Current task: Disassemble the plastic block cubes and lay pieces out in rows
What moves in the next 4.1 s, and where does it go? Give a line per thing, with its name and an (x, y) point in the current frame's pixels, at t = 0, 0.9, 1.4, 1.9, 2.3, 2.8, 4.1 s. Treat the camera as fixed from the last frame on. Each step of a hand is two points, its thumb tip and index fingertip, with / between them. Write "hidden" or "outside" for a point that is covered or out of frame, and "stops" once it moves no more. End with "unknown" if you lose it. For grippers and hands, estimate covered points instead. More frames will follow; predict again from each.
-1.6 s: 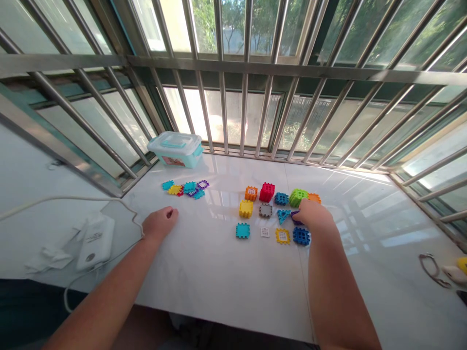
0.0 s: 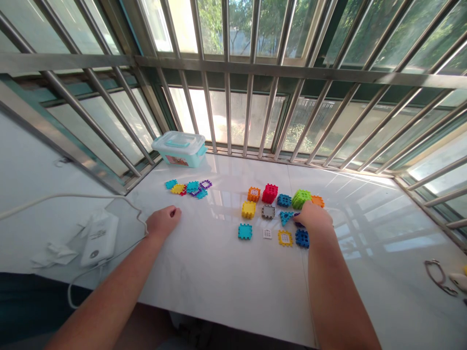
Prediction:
right hand: (297, 217)/(305, 210) (297, 220)/(304, 213) (299, 219)/(304, 213) (296, 221)/(304, 214) (257, 220)/(264, 218) (189, 202)/(194, 195) (196, 206)/(198, 202)

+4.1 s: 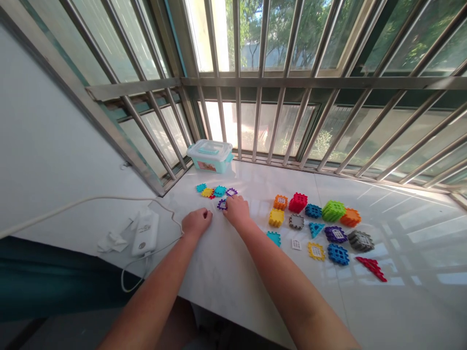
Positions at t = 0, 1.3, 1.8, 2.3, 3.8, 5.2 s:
purple square tile with white center: (223, 204) (289, 285) (294, 280) (300, 273) (339, 233) (337, 232)
right hand: (226, 210)/(228, 206) (292, 296)/(288, 275) (303, 288)/(298, 262) (302, 283)/(304, 267) (338, 236)/(348, 229) (243, 209)/(243, 209)

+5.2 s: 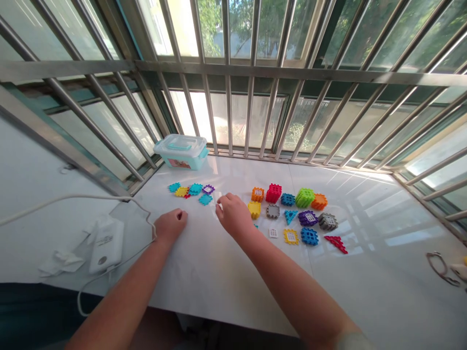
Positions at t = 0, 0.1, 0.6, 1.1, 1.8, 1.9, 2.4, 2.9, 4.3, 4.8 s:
purple square tile with white center: (209, 190) (209, 190) (207, 190) (211, 202) (249, 241) (238, 229) (197, 212) (200, 210) (204, 243) (204, 243)
teal square tile: (205, 199) (205, 199) (205, 199) (211, 219) (249, 262) (237, 244) (203, 201) (195, 201) (191, 209) (190, 209)
right hand: (218, 206)/(219, 206) (212, 198)/(213, 197) (207, 191)/(214, 187) (212, 204)/(215, 202) (251, 242)/(252, 244) (239, 232)/(238, 231) (202, 213)/(198, 212) (200, 212)/(201, 210) (188, 212)/(196, 206) (190, 215)/(192, 204)

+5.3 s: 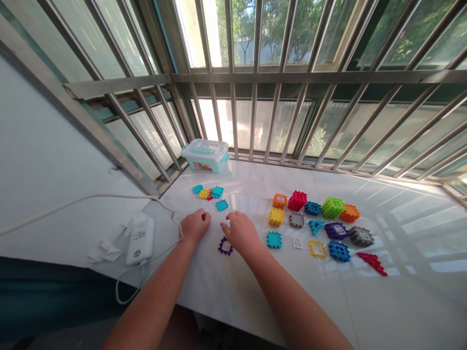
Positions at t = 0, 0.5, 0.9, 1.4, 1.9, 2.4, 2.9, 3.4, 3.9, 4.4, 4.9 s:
purple square tile with white center: (226, 246) (252, 282) (308, 277) (311, 276) (339, 232) stops
right hand: (222, 224)/(226, 220) (261, 290)/(250, 274) (321, 286)/(317, 263) (305, 279)/(316, 267) (338, 239)/(347, 228) (339, 232)/(350, 223) (337, 233)/(350, 224) (338, 232)/(350, 224) (339, 232)/(350, 223) (366, 241)/(360, 237) (270, 274)/(270, 278)

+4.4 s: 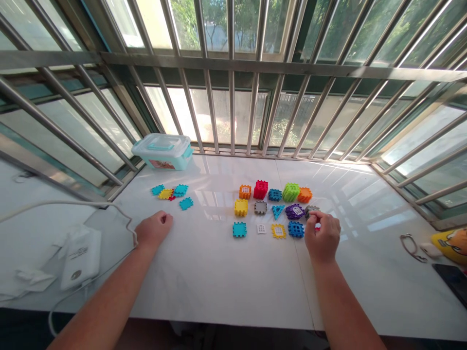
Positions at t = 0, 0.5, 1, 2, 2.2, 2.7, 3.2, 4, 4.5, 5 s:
teal square tile: (186, 203) (186, 203) (186, 203) (238, 228) stops
left hand: (168, 216)/(166, 224) (168, 216)/(166, 225) (177, 212)/(172, 213) (239, 237)/(238, 224) (241, 237)/(239, 225) (240, 235)/(239, 222) (241, 238)/(240, 221) (240, 238)/(243, 235) stops
right hand: (313, 218)/(309, 215) (235, 264)/(235, 267) (236, 258)/(237, 260) (233, 265)/(239, 270) (233, 265)/(239, 270) (233, 264)/(239, 268) (233, 262)/(239, 268) (233, 261)/(238, 267) (243, 247)/(245, 254) (248, 239)/(249, 246)

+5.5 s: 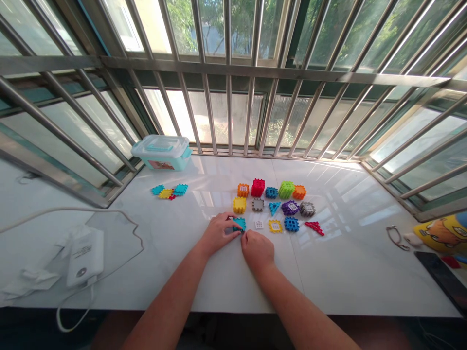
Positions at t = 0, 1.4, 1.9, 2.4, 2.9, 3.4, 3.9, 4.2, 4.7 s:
left hand: (239, 232)/(241, 230) (240, 232)/(241, 229) (238, 232)/(235, 222) (237, 233)/(235, 219) (237, 232)/(237, 228) (237, 233)/(237, 228) (210, 210)/(208, 208) (187, 193)/(180, 188) (190, 191)/(184, 185)
right hand: (246, 234)/(248, 241) (245, 234)/(249, 229) (244, 235)/(246, 228) (244, 235)/(247, 221) (244, 235)/(246, 222) (244, 235)/(247, 222) (243, 233)/(247, 233) stops

